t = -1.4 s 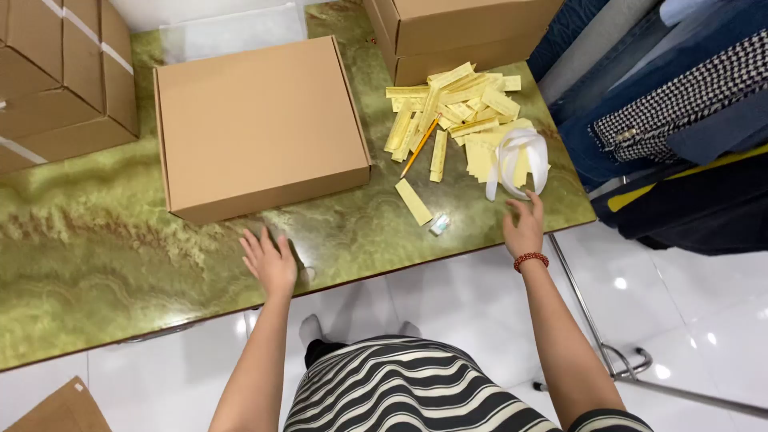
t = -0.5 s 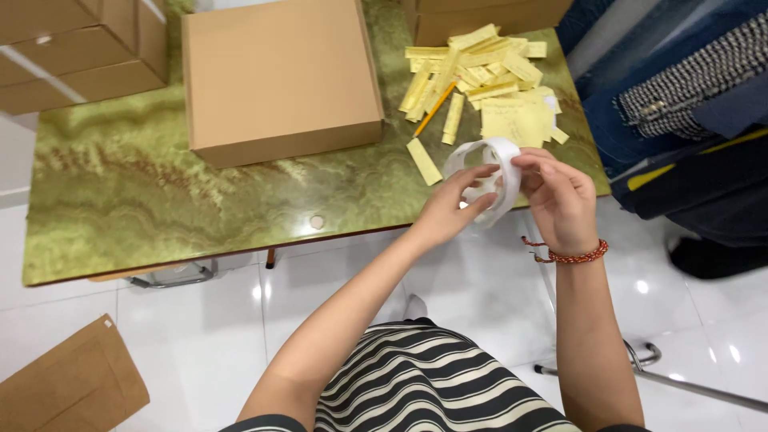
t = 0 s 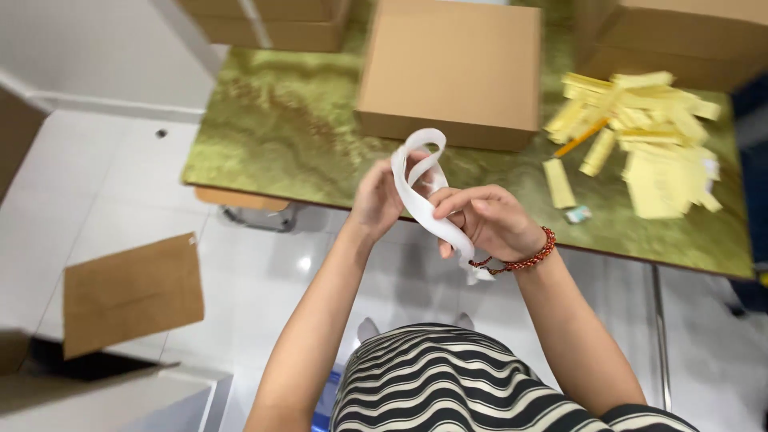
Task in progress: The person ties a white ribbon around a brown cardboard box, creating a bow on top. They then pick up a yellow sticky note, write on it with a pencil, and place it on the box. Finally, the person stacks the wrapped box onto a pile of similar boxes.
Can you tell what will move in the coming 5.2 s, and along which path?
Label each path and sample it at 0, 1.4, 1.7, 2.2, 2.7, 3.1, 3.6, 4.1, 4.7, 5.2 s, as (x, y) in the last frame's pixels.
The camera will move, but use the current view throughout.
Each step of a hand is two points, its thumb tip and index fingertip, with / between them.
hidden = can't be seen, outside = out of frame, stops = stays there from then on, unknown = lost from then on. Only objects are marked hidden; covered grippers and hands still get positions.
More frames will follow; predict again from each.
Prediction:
white ribbon: (422, 210) (242, 196) (261, 201) (298, 211) (264, 225) (280, 209) (281, 215) (263, 242) (273, 236) (275, 243)
left hand: (394, 157)/(423, 152) (231, 244)/(232, 225) (258, 262)/(255, 240) (281, 315)/(281, 309) (294, 271)/(297, 260) (236, 220)/(258, 217) (242, 259)/(235, 283) (233, 241)/(279, 245) (268, 241)/(271, 241) (266, 250)/(261, 239)
right hand: (475, 206)/(437, 217) (247, 170)/(230, 147) (270, 161)/(251, 149) (286, 152)/(272, 138) (239, 184)/(231, 169) (298, 177)/(294, 171) (315, 144)/(321, 153) (252, 177)/(246, 174) (272, 205)/(265, 209) (273, 205)/(269, 242)

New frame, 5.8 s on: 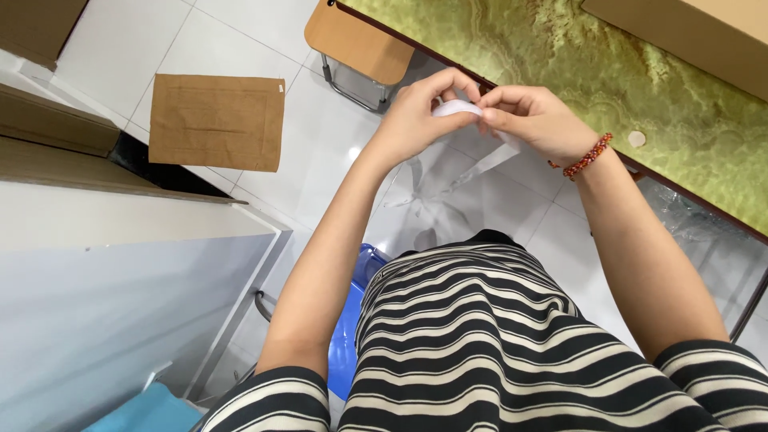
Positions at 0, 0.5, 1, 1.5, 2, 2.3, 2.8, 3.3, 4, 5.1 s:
white ribbon: (466, 110) (474, 115) (500, 90) (534, 85) (499, 112) (490, 108) (573, 121) (696, 90) (758, 33) outside
left hand: (472, 116)/(474, 105) (449, 116)/(452, 102) (457, 95)/(463, 91) (468, 101)/(468, 107) (500, 104)/(502, 108) (486, 98)/(483, 111) (509, 111)/(504, 118) (619, 44)/(605, 53) outside outside
right hand: (481, 114)/(478, 120) (501, 134)/(502, 113) (537, 135)/(539, 125) (613, 60)/(625, 31) (532, 78)/(488, 84) (502, 99)/(504, 121) (644, 135)/(654, 143) outside/(761, 143) outside outside

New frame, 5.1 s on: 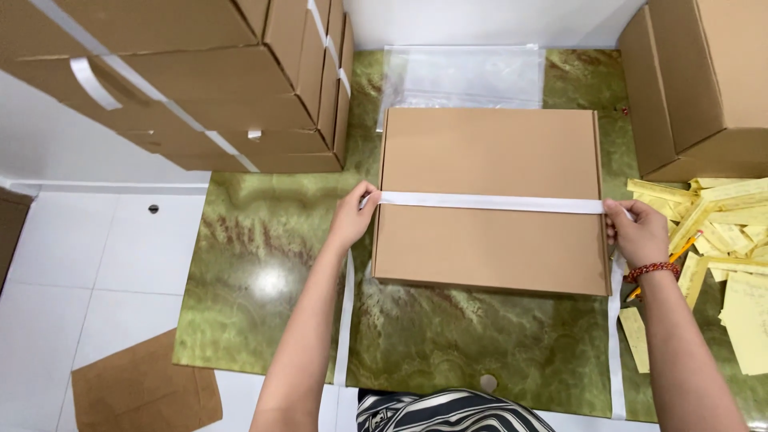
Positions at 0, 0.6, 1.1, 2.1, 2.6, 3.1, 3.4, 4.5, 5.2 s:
white ribbon: (490, 203) (489, 198) (488, 199) (346, 346) (345, 323) (497, 158) (359, 304) (355, 318) (405, 283)
brown cardboard box: (490, 198) (492, 198) (491, 202) (535, 286) (526, 250) (521, 214) (530, 209) (536, 280) (543, 303)
left hand: (377, 194)/(373, 201) (375, 186)/(377, 192) (372, 190)/(374, 191) (351, 243)/(354, 240) (355, 228)/(359, 223) (354, 164)/(361, 163) (350, 165)/(355, 155) (350, 227)/(352, 232) (396, 271)/(394, 262)
right hand: (605, 202)/(605, 211) (607, 199)/(603, 208) (608, 203)/(604, 202) (645, 294)/(640, 280) (631, 279)/(636, 271) (632, 199)/(628, 189) (640, 196)/(624, 193) (651, 239)/(638, 244) (587, 287)/(557, 269)

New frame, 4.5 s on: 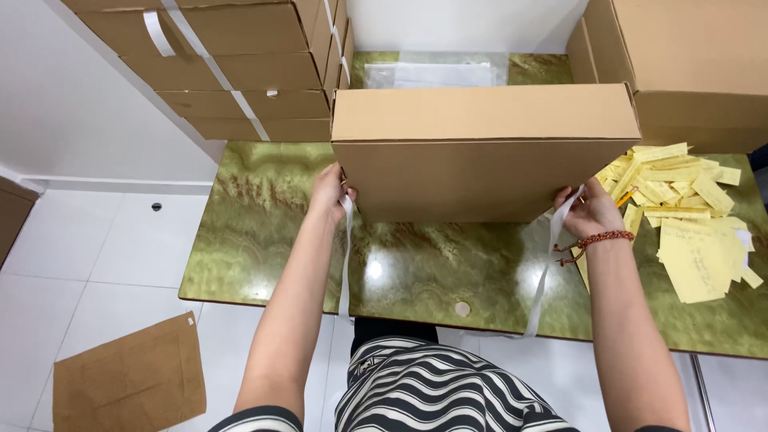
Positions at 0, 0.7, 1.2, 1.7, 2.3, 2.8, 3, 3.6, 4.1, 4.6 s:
white ribbon: (347, 240) (390, 211) (401, 202) (412, 206) (442, 214) (449, 212) (452, 217) (434, 213) (438, 210) (442, 211)
left hand: (347, 161)/(348, 166) (383, 197)/(382, 195) (414, 201)/(414, 197) (420, 212)/(423, 205) (452, 216)/(452, 212) (463, 218)/(463, 222) (461, 219)/(462, 223) (445, 236)/(449, 232) (442, 226)/(443, 202) (430, 212)/(434, 219)
right hand: (583, 169)/(576, 177) (537, 211)/(514, 201) (551, 222)/(549, 221) (550, 232)/(554, 232) (446, 232)/(445, 231) (426, 250)/(425, 244) (464, 234)/(463, 232) (434, 204)/(430, 205) (457, 214)/(458, 214) (460, 213)/(465, 212)

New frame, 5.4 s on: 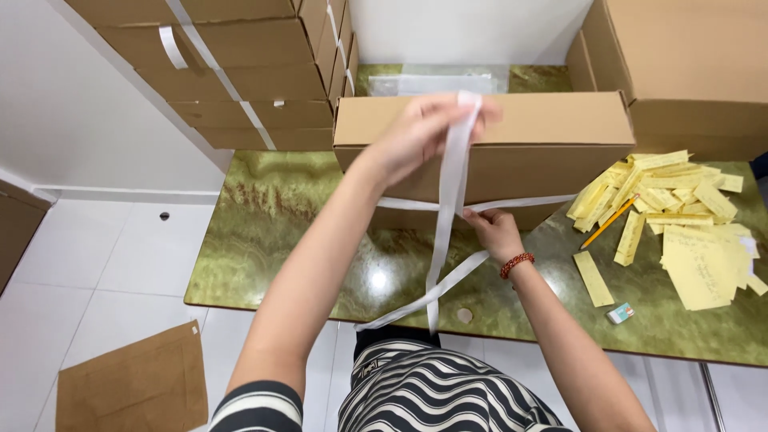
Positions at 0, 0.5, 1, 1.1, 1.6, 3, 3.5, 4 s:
white ribbon: (449, 204) (463, 190) stops
left hand: (472, 107)/(496, 105) outside outside outside (476, 108)/(451, 141) (487, 110)/(459, 114) (486, 101)/(466, 105) (509, 153)/(490, 91)
right hand: (464, 210)/(470, 225) (466, 204)/(464, 216) (465, 206)/(472, 224) (465, 208)/(472, 224) (466, 207)/(474, 223) (457, 224)/(451, 227) (455, 211)/(447, 219) (450, 210)/(444, 222)

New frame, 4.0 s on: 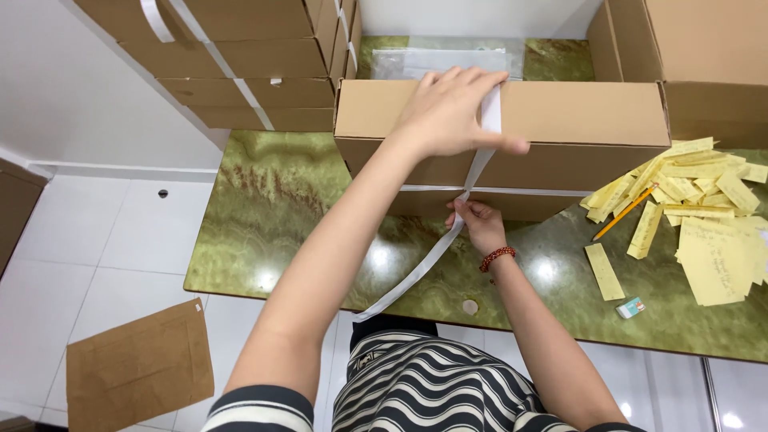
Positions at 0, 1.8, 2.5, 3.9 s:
white ribbon: (468, 188) (487, 141) (456, 184) (467, 185)
brown cardboard box: (497, 146) (445, 224) (465, 214) (474, 187)
left hand: (524, 148)/(505, 76) (394, 264)/(450, 176) (444, 262)/(477, 250) (459, 224)/(467, 213)
right hand: (456, 201)/(449, 214) (507, 104)/(501, 99) (498, 90)/(487, 91) (478, 194)/(470, 185)

